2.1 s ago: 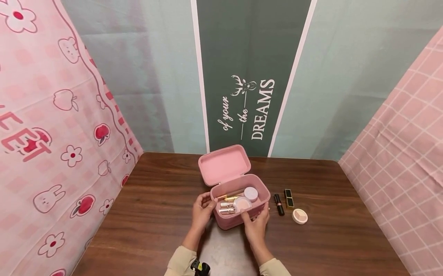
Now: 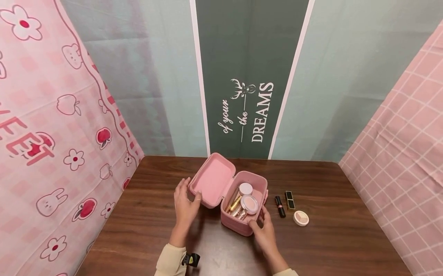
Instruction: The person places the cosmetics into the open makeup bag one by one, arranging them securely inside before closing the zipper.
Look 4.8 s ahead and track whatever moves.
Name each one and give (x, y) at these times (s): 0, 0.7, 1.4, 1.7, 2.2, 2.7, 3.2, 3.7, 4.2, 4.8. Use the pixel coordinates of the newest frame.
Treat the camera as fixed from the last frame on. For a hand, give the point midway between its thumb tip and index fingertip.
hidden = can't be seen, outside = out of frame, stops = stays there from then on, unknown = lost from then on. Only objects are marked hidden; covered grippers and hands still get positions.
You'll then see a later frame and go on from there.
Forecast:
left hand: (198, 188) (198, 193) (200, 206) stops
right hand: (261, 215) (263, 213) (265, 206) (265, 206) (266, 214) (276, 216) (285, 209) stops

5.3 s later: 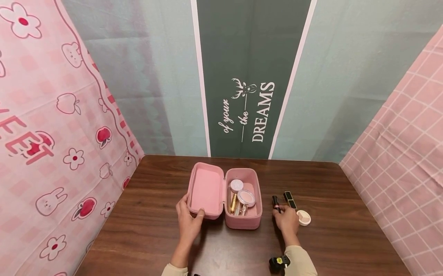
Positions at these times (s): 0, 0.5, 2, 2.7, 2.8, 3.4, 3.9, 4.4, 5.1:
round black lipstick tube: (278, 205) (277, 202) (260, 192) (242, 190) (240, 191) (233, 194) (231, 201) stops
right hand: (284, 211) (283, 209) (265, 199) (247, 200) (244, 200) (238, 202) (238, 204) (237, 200) (240, 200)

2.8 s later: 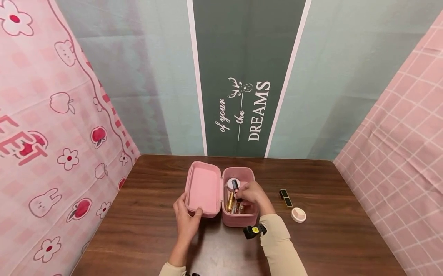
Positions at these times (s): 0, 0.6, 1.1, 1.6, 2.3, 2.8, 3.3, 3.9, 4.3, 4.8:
round black lipstick tube: (237, 189) (231, 193) (228, 200) stops
right hand: (242, 199) (235, 201) (235, 202) (235, 199) (238, 198) (252, 198) (263, 197) (276, 197) (281, 199) (290, 197)

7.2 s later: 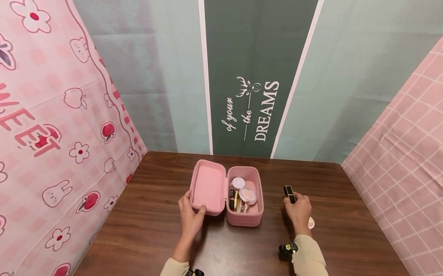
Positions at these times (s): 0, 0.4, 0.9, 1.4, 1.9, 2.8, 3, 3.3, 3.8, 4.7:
square black lipstick with gold trim: (290, 195) (288, 195) (285, 195) (277, 192) (270, 191) (258, 189) (256, 189) (251, 188) (244, 190) (236, 196)
right hand: (296, 198) (295, 199) (291, 200) (284, 197) (277, 196) (264, 195) (263, 196) (259, 195) (250, 197) (244, 196)

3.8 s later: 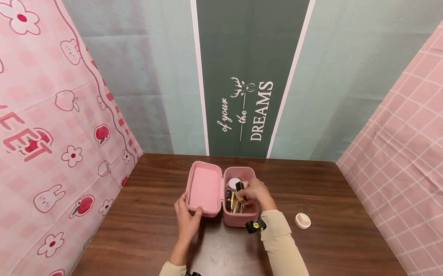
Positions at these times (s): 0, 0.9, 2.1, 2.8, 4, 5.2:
square black lipstick with gold trim: (240, 190) (232, 197) stops
right hand: (246, 197) (240, 196) (236, 199) (249, 202) (270, 210) (290, 219)

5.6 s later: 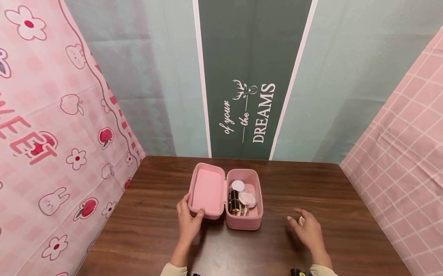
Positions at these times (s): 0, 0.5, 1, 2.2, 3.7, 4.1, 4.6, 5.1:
round cream concealer compact: (302, 221) (302, 221) (307, 223) (309, 222) (291, 206) (286, 203) (277, 198) (266, 193)
right hand: (299, 216) (311, 221) (317, 227) (316, 226) (296, 211) (292, 207) (283, 202) (271, 196)

